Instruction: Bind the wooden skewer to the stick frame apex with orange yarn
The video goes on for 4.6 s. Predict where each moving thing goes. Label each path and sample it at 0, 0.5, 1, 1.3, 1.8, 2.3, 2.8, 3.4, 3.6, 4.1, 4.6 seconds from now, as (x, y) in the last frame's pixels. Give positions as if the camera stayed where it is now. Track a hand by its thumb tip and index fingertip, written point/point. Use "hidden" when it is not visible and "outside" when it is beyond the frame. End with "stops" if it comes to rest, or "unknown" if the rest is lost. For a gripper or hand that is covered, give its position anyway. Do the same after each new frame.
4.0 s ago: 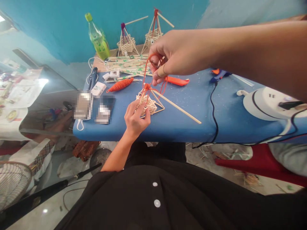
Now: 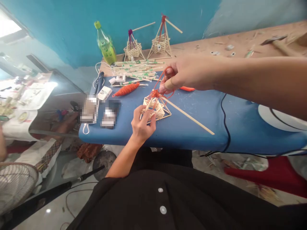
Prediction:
wooden stick frame with skewer: (157, 109) (158, 108) (161, 108) (160, 108) (157, 110) (154, 110) (156, 112) (162, 113) (161, 113) (154, 112) (155, 112)
orange yarn strand: (165, 73) (163, 77) (166, 83) (168, 86) (166, 106) (161, 109) (176, 102) (163, 115) (153, 122) (143, 103) (154, 72)
left hand: (154, 114)/(152, 111) (159, 113)/(149, 100) (153, 95)/(162, 89) (153, 94)/(162, 90) (154, 92)/(159, 91) (153, 92)/(159, 90) (157, 95)/(161, 88) (161, 95)/(162, 89) (157, 99)/(163, 90) (147, 95)/(159, 94) (146, 99)/(159, 91)
right hand: (161, 90)/(170, 84) (159, 92)/(166, 89) unknown

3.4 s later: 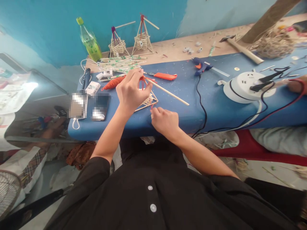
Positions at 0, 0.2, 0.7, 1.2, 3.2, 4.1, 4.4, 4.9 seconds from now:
wooden stick frame with skewer: (149, 98) (148, 98) (142, 98) (143, 96) (147, 91) stops
orange yarn strand: (151, 102) (142, 108) (130, 79) (138, 59) (141, 77) (156, 65) (154, 69) (151, 109)
left hand: (147, 81)/(146, 75) (143, 85)/(147, 75) (134, 82)/(144, 79) (133, 85)/(144, 75) (143, 94)/(142, 78) (141, 96)/(144, 71) (140, 93)/(141, 68) (137, 93)/(142, 75)
right hand: (153, 111)/(154, 115) (145, 119)/(144, 122) (123, 67)/(133, 80) (131, 45)/(130, 52) (143, 77)/(159, 85) (165, 61)/(168, 71) (167, 63)/(171, 76) (160, 120)/(158, 127)

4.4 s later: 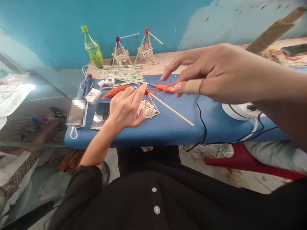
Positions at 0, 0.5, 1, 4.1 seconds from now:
orange yarn strand: (162, 90) (155, 125) (156, 118) (157, 102)
left hand: (145, 109)/(147, 84) (141, 108)/(147, 90) (138, 105)/(147, 90) (143, 107)/(148, 90)
right hand: (175, 87)/(178, 98) (164, 139)/(161, 144) (162, 124)/(162, 131) (165, 104)/(168, 113)

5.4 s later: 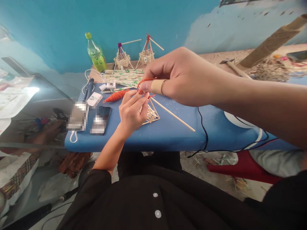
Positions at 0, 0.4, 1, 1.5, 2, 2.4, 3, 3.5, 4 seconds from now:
wooden stick frame with skewer: (151, 112) (150, 112) (150, 110) (151, 108) (151, 108) (150, 106) (150, 111) stops
orange yarn strand: (141, 85) (163, 102) (157, 103) (161, 100) (165, 105) (149, 123) (146, 123) (141, 128) (150, 130)
right hand: (142, 85)/(149, 94) (150, 94)/(152, 94) (153, 94)/(155, 97) (157, 87)/(162, 89) (165, 109)/(169, 105) (158, 123)/(157, 124) (153, 137)/(146, 132) (144, 138)/(137, 134) (172, 143)/(166, 133)

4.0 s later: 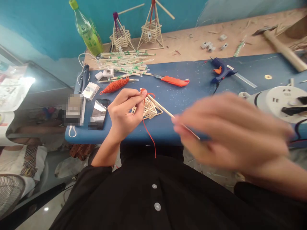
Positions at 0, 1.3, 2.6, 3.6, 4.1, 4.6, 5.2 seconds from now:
wooden stick frame with skewer: (150, 108) (138, 108) (134, 109) (138, 108) (138, 108) (137, 108) (139, 110)
orange yarn strand: (148, 132) (135, 118) (134, 120) (130, 103) (142, 82) (150, 88) (139, 103)
left hand: (141, 96)/(150, 97) (137, 115)/(138, 116) (132, 102)/(135, 101) (133, 85)/(129, 86) (152, 75)/(144, 68) (153, 90)/(146, 81) (136, 100)/(126, 93)
right hand: (173, 149)/(167, 135) (148, 96)/(138, 99) (138, 92)/(152, 102) (141, 99)/(149, 100) (148, 104)/(151, 108) (150, 103)/(147, 106) (147, 101)/(149, 104)

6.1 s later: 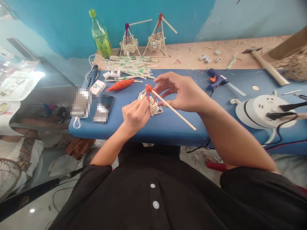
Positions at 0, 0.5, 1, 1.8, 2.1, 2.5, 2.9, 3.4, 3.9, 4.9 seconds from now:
wooden stick frame with skewer: (153, 103) (148, 100) (146, 102) (153, 105) (152, 104) (153, 102) (154, 103) (150, 101) (142, 105) (149, 105)
orange yarn strand: (148, 94) (149, 96) (149, 99) (148, 111) (151, 108) (159, 95) (157, 85) (145, 86) (144, 90) (155, 107)
left hand: (149, 99)/(147, 111) (150, 105)/(151, 112) (155, 113)/(153, 116) (153, 91)/(156, 95) (154, 90)/(158, 95) (153, 89)/(162, 89) (150, 95)/(159, 96) (141, 99)/(140, 97) (144, 97)/(147, 85) (144, 96)/(148, 83)
right hand: (155, 106)/(153, 88) (150, 106)/(154, 105) (152, 104)/(151, 108) (159, 104)/(160, 106) (163, 100)/(164, 101) (164, 98)/(165, 98) (155, 84)/(162, 84) (134, 72)/(143, 77) (139, 103)/(149, 111) (153, 119)/(159, 124)

